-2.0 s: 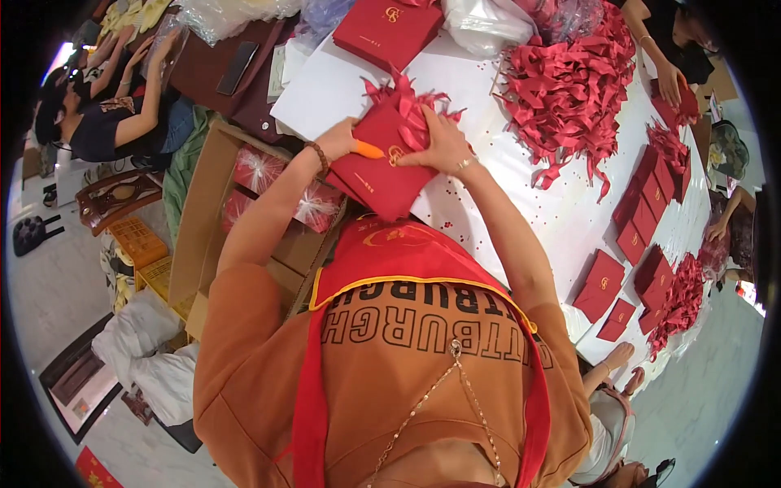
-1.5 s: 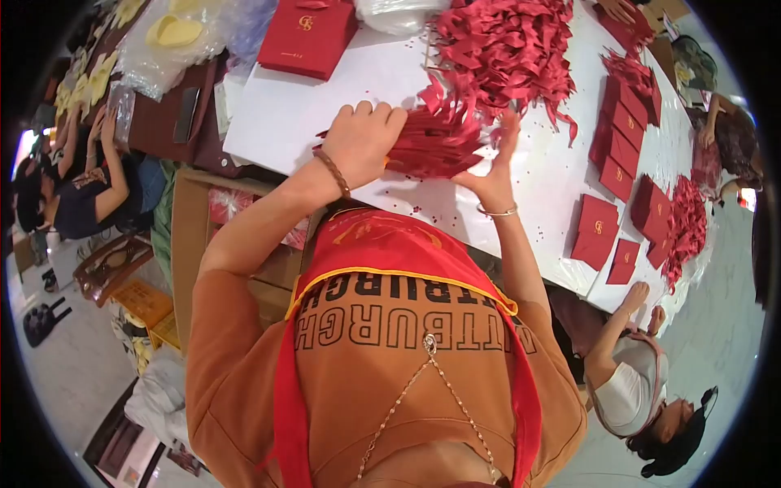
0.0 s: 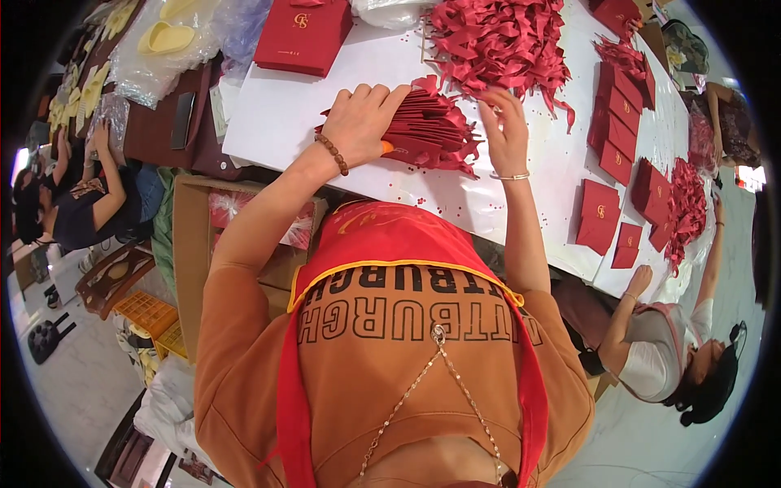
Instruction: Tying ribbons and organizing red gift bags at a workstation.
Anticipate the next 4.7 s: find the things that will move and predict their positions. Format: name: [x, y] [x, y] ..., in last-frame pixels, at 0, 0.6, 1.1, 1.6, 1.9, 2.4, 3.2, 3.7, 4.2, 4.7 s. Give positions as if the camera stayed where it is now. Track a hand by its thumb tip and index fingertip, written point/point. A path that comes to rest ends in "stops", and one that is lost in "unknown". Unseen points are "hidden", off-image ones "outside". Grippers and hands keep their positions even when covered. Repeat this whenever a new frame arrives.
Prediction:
stack of red gift bags with ribbon handles: [412, 129] [405, 136] [389, 130] [397, 134] [400, 133] [387, 118] [397, 126] [395, 127] [395, 132] [399, 138]
left hand: [389, 145]/[406, 88] [393, 151]/[415, 85] [303, 92]/[348, 70] [347, 151]/[353, 92] [382, 153]/[363, 89] [352, 102]/[347, 78] [390, 126]/[383, 83] [388, 142]/[385, 85] [388, 139]/[384, 97] [393, 149]/[400, 109]
right hand: [474, 113]/[483, 98] [424, 157]/[420, 99] [407, 173]/[441, 91] [412, 160]/[453, 93] [419, 167]/[445, 89] [403, 144]/[441, 79] [403, 149]/[420, 101] [428, 69]/[404, 54] [425, 103]/[414, 80] [407, 163]/[416, 101]

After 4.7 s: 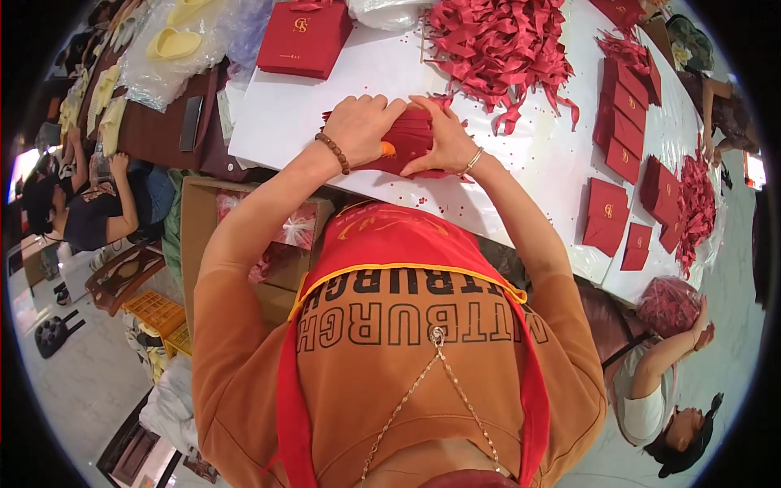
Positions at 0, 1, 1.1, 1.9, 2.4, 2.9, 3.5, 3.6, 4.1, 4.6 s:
stack of red gift bags with ribbon handles: [397, 137] [377, 118] [371, 128] [336, 131] [368, 172] [373, 176] [376, 175] [378, 176] [383, 176] [379, 111]
left hand: [391, 147]/[397, 108] [370, 128]/[370, 103] [367, 137]/[364, 107] [331, 121]/[328, 89] [340, 155]/[358, 144] [345, 164]/[366, 156] [347, 158]/[370, 148] [350, 157]/[372, 146] [354, 157]/[375, 139] [359, 120]/[355, 91]
right hand: [406, 161]/[413, 100] [398, 136]/[406, 109] [391, 137]/[399, 120] [436, 101]/[447, 82] [393, 118]/[387, 111] [402, 122]/[398, 115] [420, 111]/[422, 103] [400, 121]/[402, 108] [415, 66]/[409, 67] [418, 88]/[417, 70]

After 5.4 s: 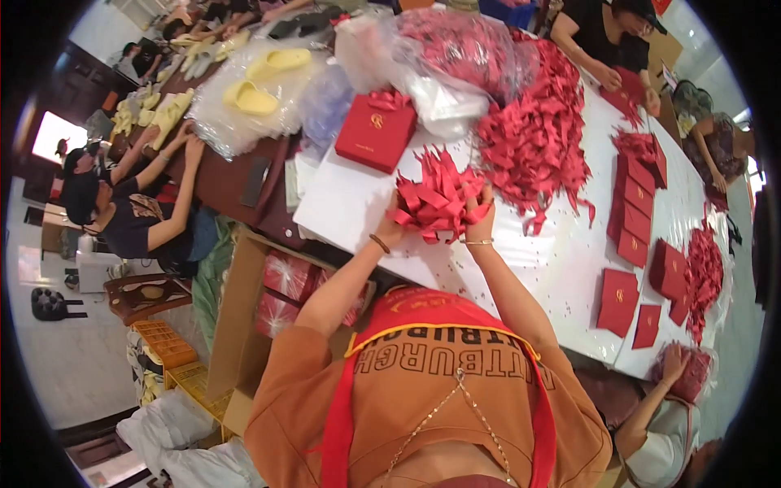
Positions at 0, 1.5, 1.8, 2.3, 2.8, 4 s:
stack of red gift bags with ribbon handles: [437, 210] [428, 254] [433, 256] [427, 263] [423, 262] [357, 258]
left hand: [418, 227]/[405, 187] [421, 237]/[424, 215] [434, 239]/[436, 217] [429, 246]/[425, 223] [420, 239]/[416, 212] [356, 242]/[358, 218]
right hand: [460, 189]/[466, 190] [469, 221]/[459, 215] [471, 266]/[458, 249] [446, 248]/[458, 246] [411, 213]/[408, 209] [362, 200]/[356, 201]

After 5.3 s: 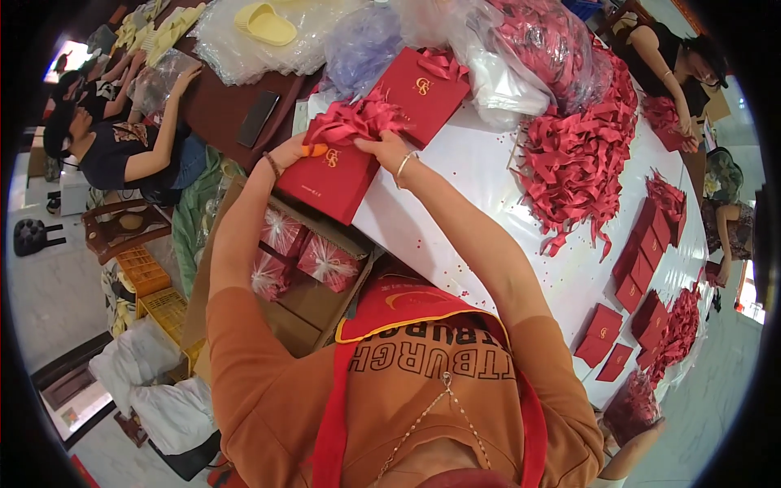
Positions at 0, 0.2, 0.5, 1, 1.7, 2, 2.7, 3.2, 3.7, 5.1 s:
stack of red gift bags with ribbon handles: [332, 166] [338, 165] [343, 163] [348, 154] [347, 153] [348, 153] [348, 163] [345, 164] [346, 161] [427, 215]
left hand: [324, 150]/[336, 139] [335, 145]/[344, 132] [344, 143]/[347, 122] [341, 134]/[339, 102] [339, 131]/[333, 97] [347, 126]/[339, 100] [359, 134]/[350, 104] [342, 127]/[336, 104] [320, 162]/[289, 167] [402, 235]/[403, 196]
right hand: [355, 141]/[366, 127] [361, 161]/[370, 126] [352, 201]/[361, 158] [348, 214]/[355, 171] [496, 263]/[497, 253] [437, 224]/[440, 201] [374, 174]/[393, 142] [376, 162]/[398, 139] [373, 164]/[394, 139] [502, 217]/[521, 185]

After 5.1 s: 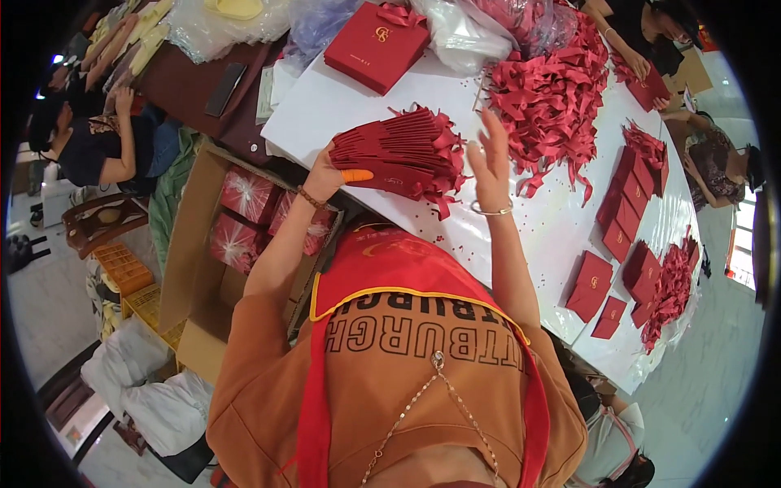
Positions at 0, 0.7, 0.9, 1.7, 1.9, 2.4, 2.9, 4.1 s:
stack of red gift bags with ribbon handles: [393, 155] [392, 146] [395, 143] [396, 136] [403, 135] [405, 137] [402, 134] [313, 137]
left hand: [368, 177]/[367, 138] [379, 157]/[366, 117] [379, 164]/[363, 110] [364, 98]/[365, 83] [390, 135]/[403, 99] [385, 143]/[397, 112] [390, 137]/[395, 108] [302, 132]/[304, 120]
right hand: [469, 144]/[487, 113] [417, 176]/[432, 111] [407, 178]/[449, 107] [407, 156]/[424, 114] [403, 150]/[423, 108] [412, 168]/[427, 107] [415, 154]/[434, 101] [396, 84]/[409, 64]

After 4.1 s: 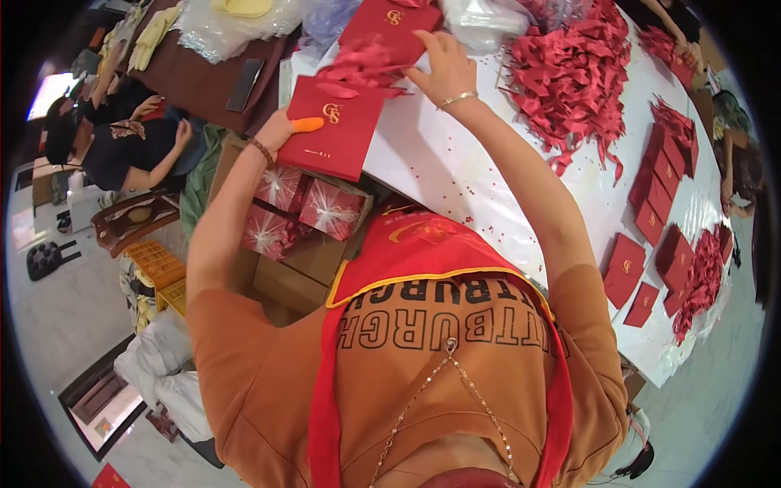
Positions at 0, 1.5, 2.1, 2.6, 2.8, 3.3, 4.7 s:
stack of red gift bags with ribbon handles: [332, 124] [310, 123] [314, 106] [318, 100] [321, 98] [331, 95] [339, 96]
stack of flat red gift bags without ribbons: [652, 213] [652, 213] [652, 213] [652, 213] [652, 213] [652, 213] [643, 198]
left hand: [320, 121]/[322, 109] [306, 108]/[311, 92] [312, 100]/[309, 86] [317, 90]/[323, 71] [309, 87]/[316, 70] [318, 76]/[322, 64] [628, 189]/[626, 170]
right hand: [408, 65]/[419, 44] [295, 108]/[283, 68] [325, 135]/[323, 96] [330, 128]/[331, 99] [411, 124]/[411, 105] [555, 191]/[556, 185] [633, 199]/[637, 197]

